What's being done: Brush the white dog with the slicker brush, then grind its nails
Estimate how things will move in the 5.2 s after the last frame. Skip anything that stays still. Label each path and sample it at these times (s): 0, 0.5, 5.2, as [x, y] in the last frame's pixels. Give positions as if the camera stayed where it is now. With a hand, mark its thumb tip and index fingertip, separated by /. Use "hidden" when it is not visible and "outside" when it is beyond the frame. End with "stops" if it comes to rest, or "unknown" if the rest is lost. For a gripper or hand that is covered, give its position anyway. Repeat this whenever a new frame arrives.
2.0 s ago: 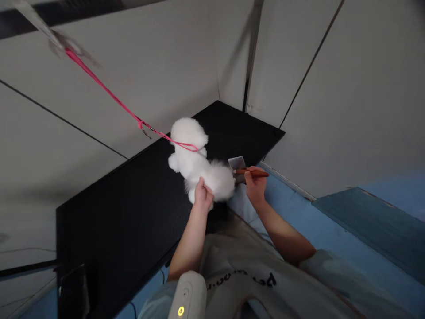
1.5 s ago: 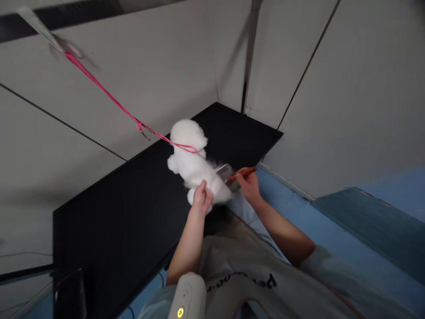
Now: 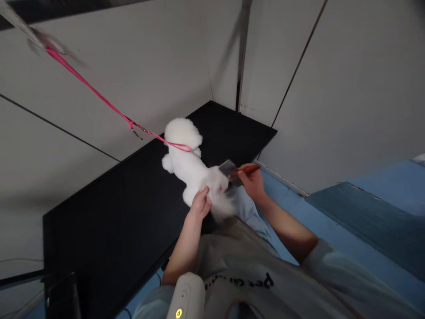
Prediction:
small white dog: [190, 167] hidden [188, 155]
slicker brush with wooden handle: [234, 171] [219, 180] [210, 180]
right hand: [235, 177]/[237, 176] [224, 173]/[227, 174] [203, 193]/[207, 195]

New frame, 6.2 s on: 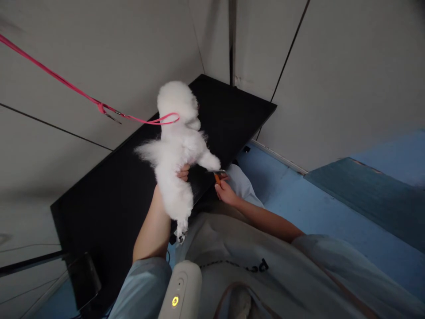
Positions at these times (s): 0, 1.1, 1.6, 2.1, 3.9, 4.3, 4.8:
small white dog: [176, 147] hidden hidden hidden [163, 155] [155, 156] [158, 159]
slicker brush with wooden handle: [217, 176] [220, 161] [207, 208] [208, 202] [166, 194] [163, 194] [168, 205]
right hand: [213, 190]/[218, 192] [205, 171]/[212, 178] [194, 219]/[203, 225] [201, 216]/[204, 219] [174, 199]/[175, 198] [171, 204]/[174, 202] [173, 208]/[175, 206]

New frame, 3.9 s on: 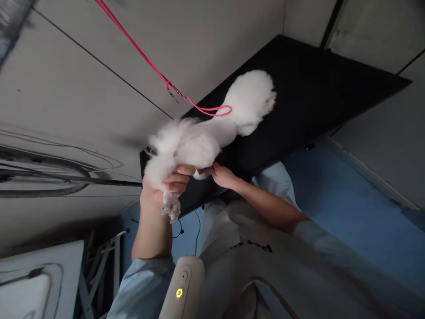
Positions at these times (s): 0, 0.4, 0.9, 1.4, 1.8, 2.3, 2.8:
small white dog: [212, 135] [205, 135] [207, 138] [200, 144] [195, 149] [198, 143] [195, 144]
slicker brush with wooden handle: [207, 171] [205, 169] [206, 180] [208, 189] [212, 183] [212, 182] [208, 173]
left hand: [181, 161]/[175, 162] [178, 156]/[172, 161] [177, 156]/[170, 162] [180, 155]/[172, 158] [181, 152]/[174, 161] [177, 152]/[176, 156] [177, 155]/[174, 158]
right hand: [212, 178]/[214, 177] [210, 181]/[212, 179] [210, 184]/[212, 184] [210, 188]/[214, 189] [215, 191]/[218, 192] [213, 190]/[217, 189] [208, 185]/[209, 185]

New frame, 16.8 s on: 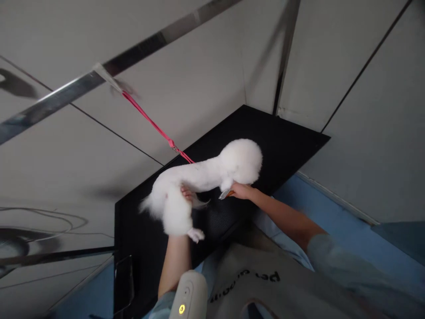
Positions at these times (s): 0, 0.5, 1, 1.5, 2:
small white dog: [203, 175] [204, 182] [205, 184] [207, 187] [204, 188]
slicker brush with wooden handle: [226, 193] [217, 222] [220, 196] [229, 228] [215, 213]
left hand: [183, 188]/[187, 194] [209, 188]/[216, 197] unknown
right hand: [230, 196]/[228, 195] [218, 225]/[218, 227] [220, 211]/[218, 212] [222, 226]/[223, 233] [210, 225]/[211, 227]

